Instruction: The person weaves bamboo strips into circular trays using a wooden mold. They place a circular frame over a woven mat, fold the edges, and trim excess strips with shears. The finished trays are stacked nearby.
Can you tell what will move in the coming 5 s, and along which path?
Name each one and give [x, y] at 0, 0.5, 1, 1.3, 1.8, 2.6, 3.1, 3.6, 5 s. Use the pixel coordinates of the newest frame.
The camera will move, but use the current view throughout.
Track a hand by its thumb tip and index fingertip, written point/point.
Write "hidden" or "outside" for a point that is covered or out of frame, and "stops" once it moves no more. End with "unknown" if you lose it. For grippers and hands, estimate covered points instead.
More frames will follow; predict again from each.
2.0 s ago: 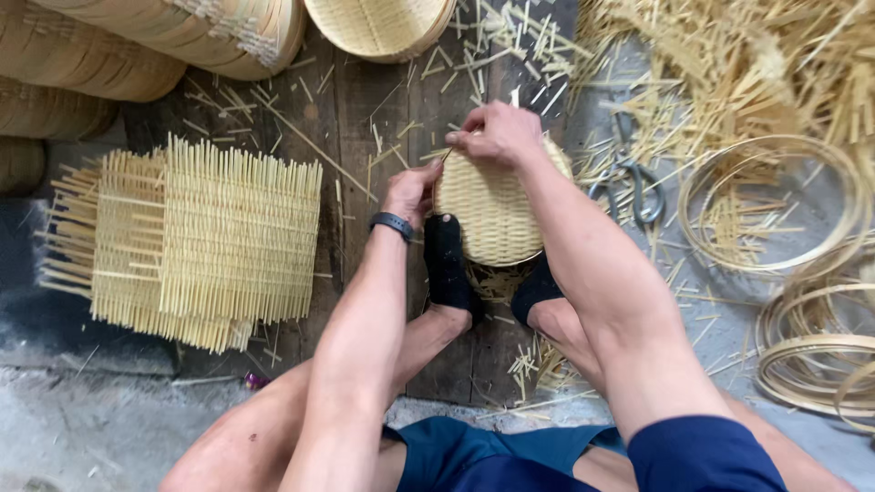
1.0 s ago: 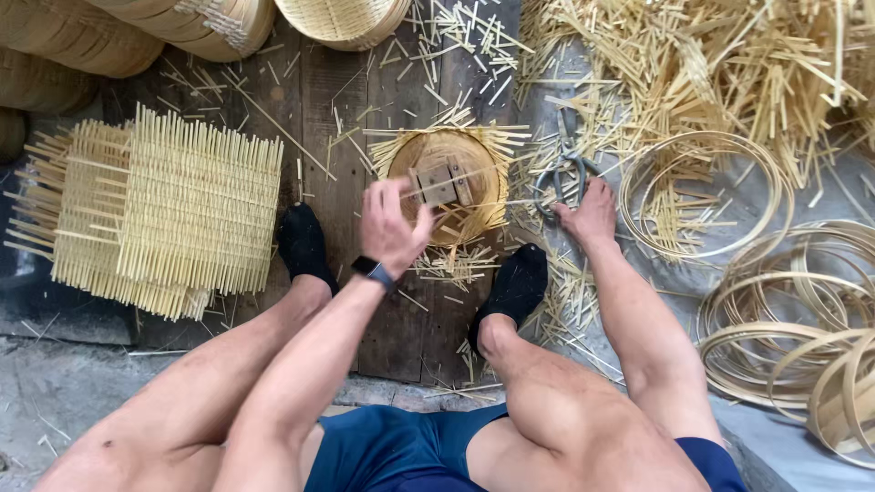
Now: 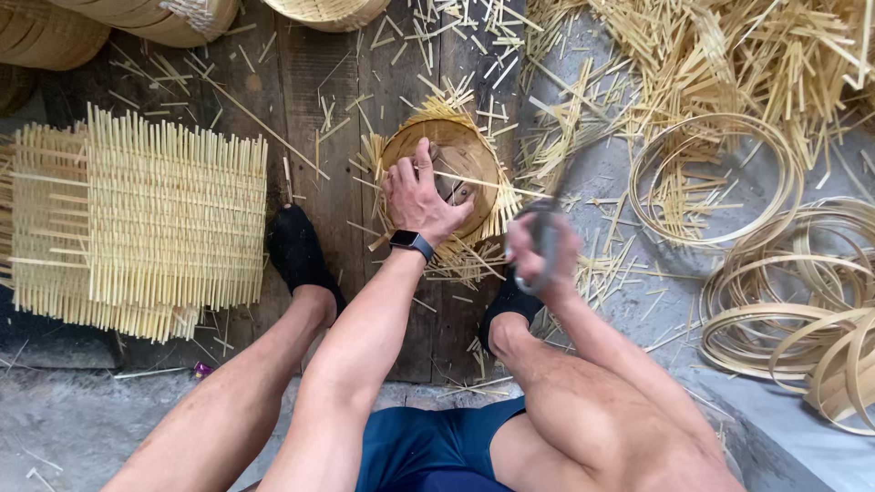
round woven bamboo tray: [440, 180] [449, 186] [458, 192] [457, 195] [456, 201] [453, 196] [452, 196] [454, 207] [462, 202]
round wooden mold: [444, 183] [453, 186] [462, 196] [461, 203] [460, 203] [454, 199] [453, 199] [457, 210] [464, 206]
metal shears: [550, 219] [546, 207] [537, 175] [558, 183] [552, 179] [551, 169] [551, 183] [535, 175] [536, 186]
left hand: [468, 200]/[421, 135] [466, 219]/[444, 147] [466, 229]/[463, 154] [448, 237]/[477, 166] [476, 226]/[435, 157] [478, 225]/[426, 162] [480, 221]/[425, 163] [471, 240]/[448, 162] [460, 246]/[470, 167]
right hand: [506, 222]/[513, 226] [536, 220]/[568, 208] [544, 193]/[569, 188] [568, 188]/[587, 188] [558, 193]/[581, 180] [565, 185]/[587, 178] [552, 211]/[586, 189] [547, 190]/[570, 177] [556, 185]/[574, 176]

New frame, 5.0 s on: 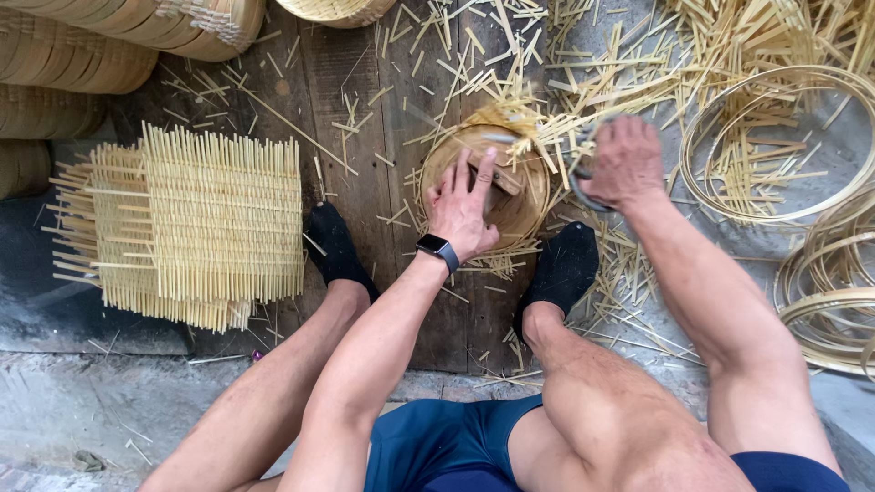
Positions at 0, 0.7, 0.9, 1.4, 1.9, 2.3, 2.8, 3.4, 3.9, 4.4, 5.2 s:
round woven bamboo tray: [485, 186] [477, 191] [482, 193] [479, 198] [478, 202] [485, 204] [490, 209] [487, 211] [483, 211] [483, 171] [503, 158]
round wooden mold: [491, 189] [482, 192] [487, 196] [485, 200] [484, 205] [483, 209] [490, 214] [487, 216] [482, 208] [482, 173] [500, 200]
metal shears: [567, 161] [570, 164] [559, 153] [596, 127] [569, 155] [644, 99] [639, 106] stops
left hand: [487, 231]/[490, 148] [510, 215]/[492, 154] [512, 224]/[510, 166] [500, 236]/[517, 190] [500, 239]/[514, 217] [491, 151]/[476, 129] [504, 150]/[497, 147] [441, 192]/[434, 182] [436, 181]/[428, 176] [448, 214]/[455, 216] [460, 200]/[454, 189]
right hand: [595, 158]/[614, 146] [598, 171]/[614, 155] [588, 170]/[601, 152] [592, 146]/[624, 144] [605, 156]/[618, 158] [610, 156]/[653, 123] [541, 190]/[543, 192] [773, 146]/[759, 143] [536, 205]/[538, 197] [525, 203]/[523, 212] [530, 190]/[517, 166]

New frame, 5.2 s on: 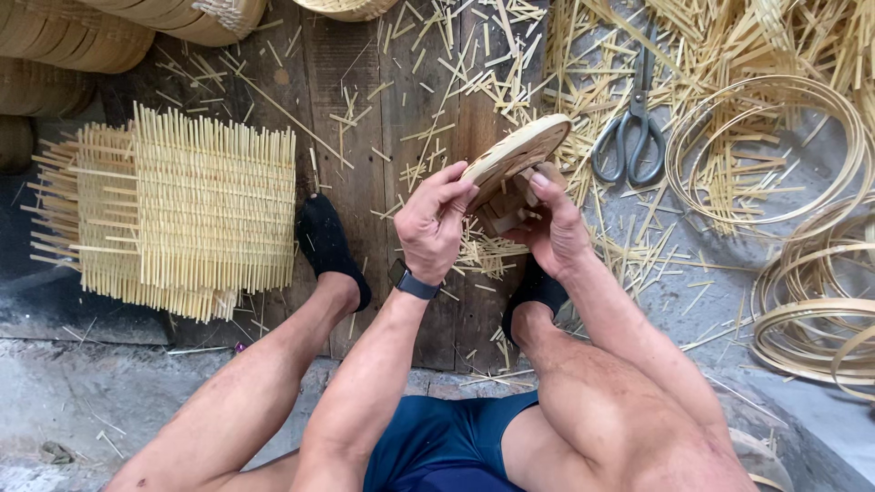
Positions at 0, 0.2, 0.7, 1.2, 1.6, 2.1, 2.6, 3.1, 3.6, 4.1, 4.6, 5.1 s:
round woven bamboo tray: [514, 150] [518, 153] [527, 163] [525, 167] [378, 185] [390, 183] [462, 192] [475, 183] [480, 175] [474, 89] outside [362, 18]
round wooden mold: [510, 191] [519, 196] [533, 202] [527, 208] [527, 195] [513, 194] [487, 180] [461, 167] stops
left hand: [470, 189]/[466, 177] [489, 200]/[485, 194] [510, 177]/[500, 151] [505, 176]/[499, 152] [293, 138]/[300, 190] [311, 134]/[350, 140] [397, 128]/[421, 139] [405, 170]/[404, 165] [413, 169]/[382, 144] [448, 174]/[466, 161] outside [334, 83]/[278, 29]
right hand: [539, 183]/[524, 162] [539, 183]/[520, 167] [533, 195]/[500, 192] [534, 196]/[501, 192] [565, 233]/[537, 196] [564, 192]/[552, 171] [557, 192]/[548, 176] [537, 206]/[540, 187] [549, 200]/[534, 205] [561, 225]/[551, 224] [569, 233]/[562, 228] [565, 224]/[559, 220]

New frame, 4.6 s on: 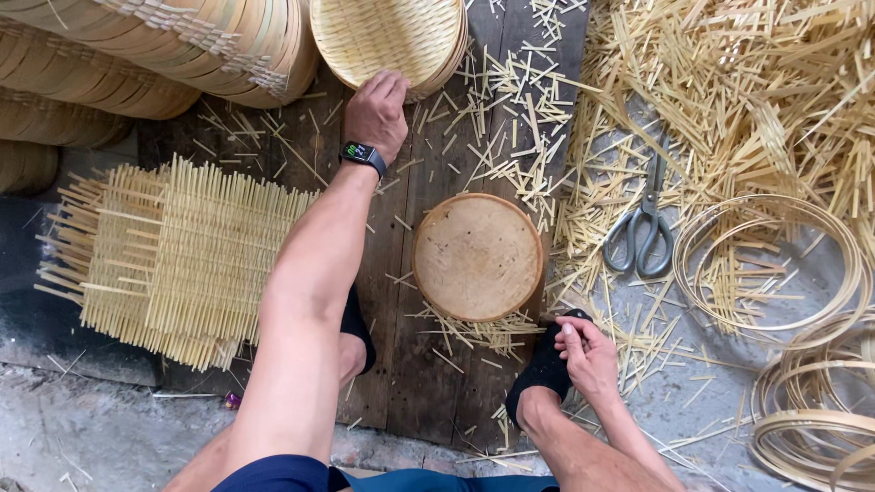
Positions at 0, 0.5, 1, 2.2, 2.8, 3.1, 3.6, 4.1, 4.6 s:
round woven bamboo tray: [387, 27] [427, 123] stops
square woven bamboo mat: [226, 253] [226, 253] [241, 244] [481, 278] [476, 279] [479, 277] [502, 275] [497, 325] [497, 325]
thin bamboo ring: hidden hidden hidden hidden hidden hidden [796, 286] [803, 312] outside
left hand: [395, 94]/[405, 81] [354, 161]/[311, 113] [307, 277]/[240, 240] [468, 350]/[500, 329] [410, 266]/[404, 249] [412, 267]/[404, 249] [407, 251]/[369, 219] [378, 232]/[344, 205] [407, 253]/[377, 216]
right hand: [566, 328]/[559, 320] [562, 319]/[557, 313] [554, 315]/[555, 309] [548, 293]/[551, 272] [538, 281]/[545, 263] [539, 282]/[546, 265] [678, 304]/[708, 295] [766, 371]/[771, 368] outside

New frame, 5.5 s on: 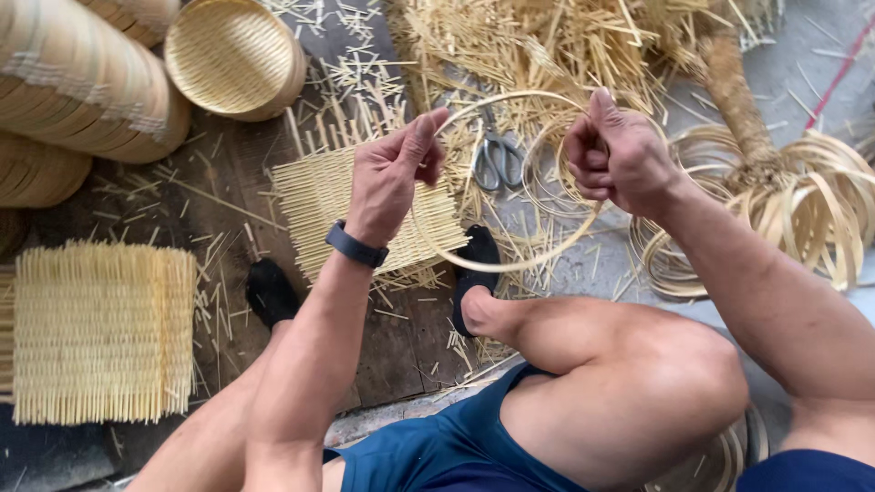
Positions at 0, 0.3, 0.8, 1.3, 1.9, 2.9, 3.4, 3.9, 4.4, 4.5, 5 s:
thin bamboo ring: [509, 180] [490, 218] [471, 277] [395, 201] [357, 179] [368, 213] [369, 214] [371, 221] [370, 224] [368, 219] [375, 216]
left hand: [422, 130]/[444, 118] [414, 166]/[433, 175] [370, 161]/[401, 219] [309, 167]/[321, 186] [256, 169]/[270, 193] [319, 235]/[308, 231] [318, 236]/[309, 231] [323, 243]/[315, 239] [322, 247]/[313, 246] [320, 242]/[309, 241] [351, 172]/[352, 168]
right hand: [597, 92]/[575, 153] [473, 154]/[478, 139] [403, 216]/[407, 202] [462, 126]/[450, 157] [448, 150]/[428, 170] [426, 196]/[425, 190] [426, 196]/[425, 190] [426, 202]/[429, 196] [422, 203]/[424, 197] [415, 195]/[424, 179] [378, 283]/[351, 229]

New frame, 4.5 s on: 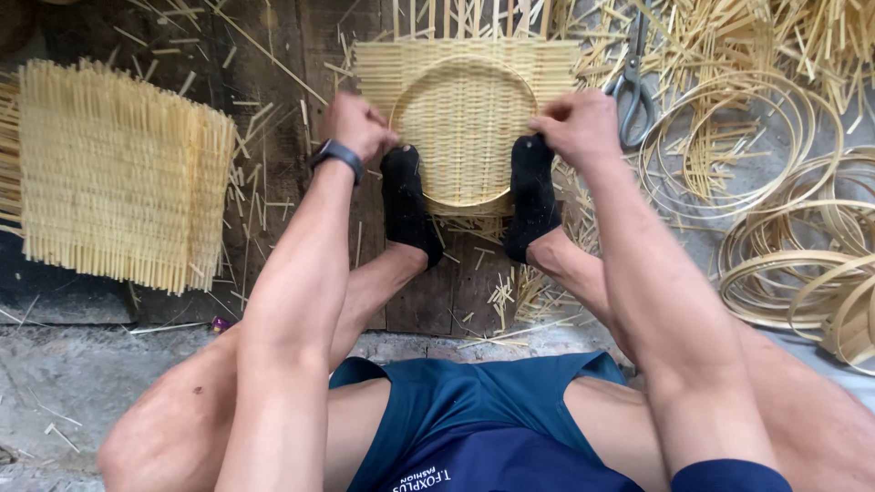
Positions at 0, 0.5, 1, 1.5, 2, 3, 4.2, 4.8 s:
metal shears: [630, 79] [630, 79] [630, 79] [630, 79] [630, 79] [630, 79] [609, 98] [605, 89]
thin bamboo ring: [463, 133] [474, 135] [481, 123] [478, 121] [469, 126] [462, 132] [463, 125] [459, 121]
left hand: [395, 135]/[383, 129] [464, 61]/[465, 54] [469, 53]/[468, 42] [466, 44]/[467, 38] [461, 47]/[459, 59] [447, 45]/[432, 87] [465, 137]/[407, 104] [492, 144]/[425, 81]
right hand: [530, 124]/[547, 105] [445, 209]/[439, 138] [451, 173]/[441, 135] [435, 195]/[436, 137] [483, 53]/[483, 55] [497, 49]/[488, 84] [604, 141]/[619, 136] [586, 142]/[630, 99]

